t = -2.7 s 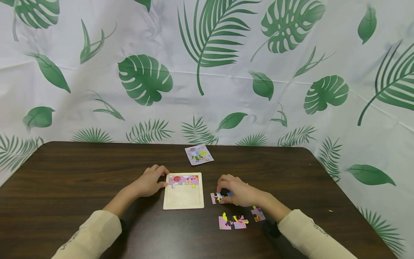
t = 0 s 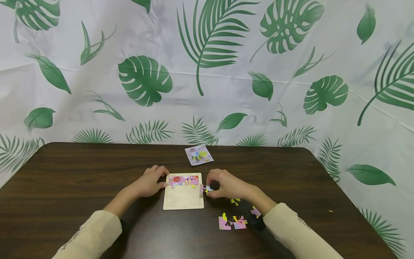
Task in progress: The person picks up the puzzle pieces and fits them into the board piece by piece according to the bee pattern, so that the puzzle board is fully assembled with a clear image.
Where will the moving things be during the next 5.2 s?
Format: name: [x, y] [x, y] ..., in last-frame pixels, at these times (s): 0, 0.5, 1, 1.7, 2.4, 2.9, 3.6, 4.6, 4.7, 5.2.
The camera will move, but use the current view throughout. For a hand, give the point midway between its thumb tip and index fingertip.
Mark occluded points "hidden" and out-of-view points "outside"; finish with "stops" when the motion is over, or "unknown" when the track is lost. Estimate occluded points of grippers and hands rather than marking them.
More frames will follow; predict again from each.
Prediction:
pink puzzle piece with bee wing and tail: [206, 190] [194, 190] [188, 187] [175, 187] stops
right hand: [209, 191] [198, 191] [193, 187] [180, 190] [178, 191] [180, 191] [184, 185] [228, 188] [232, 190] [237, 198]

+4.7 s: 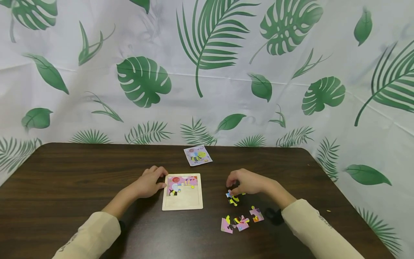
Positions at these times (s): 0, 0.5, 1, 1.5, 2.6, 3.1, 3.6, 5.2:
puzzle piece with blue wing and bee stripes: [232, 197] [232, 197] [232, 197] [233, 200] [229, 200] [219, 194] [202, 191] [181, 193]
right hand: [231, 191] [236, 199] [237, 199] [237, 200] [233, 197] [222, 190] [206, 189] [188, 192]

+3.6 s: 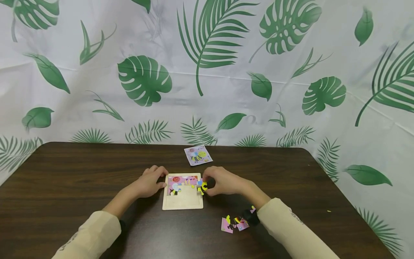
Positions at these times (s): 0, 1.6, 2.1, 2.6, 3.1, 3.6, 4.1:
puzzle piece with blue wing and bee stripes: [202, 187] [182, 189] stops
right hand: [207, 188] [188, 191] stops

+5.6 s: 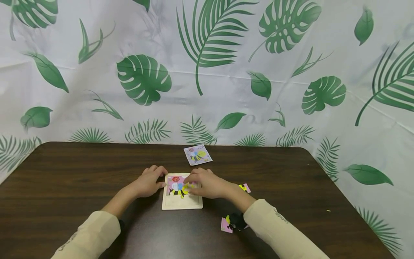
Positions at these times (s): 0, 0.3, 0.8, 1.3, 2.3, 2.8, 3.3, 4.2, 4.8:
right hand: [189, 189] [196, 186] [221, 183] [246, 185] [249, 188] [248, 189] [249, 189] stops

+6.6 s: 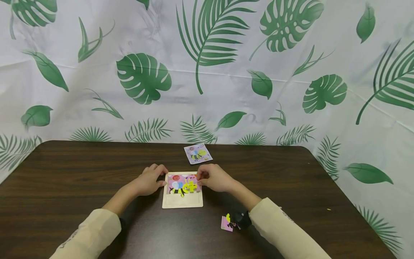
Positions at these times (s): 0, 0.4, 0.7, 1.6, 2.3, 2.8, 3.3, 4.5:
right hand: [201, 181] [199, 182] [198, 183] [198, 188] [198, 188] [195, 188] [194, 188] [221, 201]

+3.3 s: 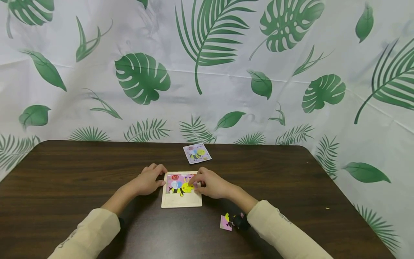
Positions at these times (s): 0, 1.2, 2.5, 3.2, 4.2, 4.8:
pink corner puzzle piece with yellow tab: [226, 222] [226, 222] [223, 222] [221, 217] [194, 201] [177, 198]
right hand: [194, 188] [221, 201] [230, 226] [228, 219] [200, 203] [183, 200]

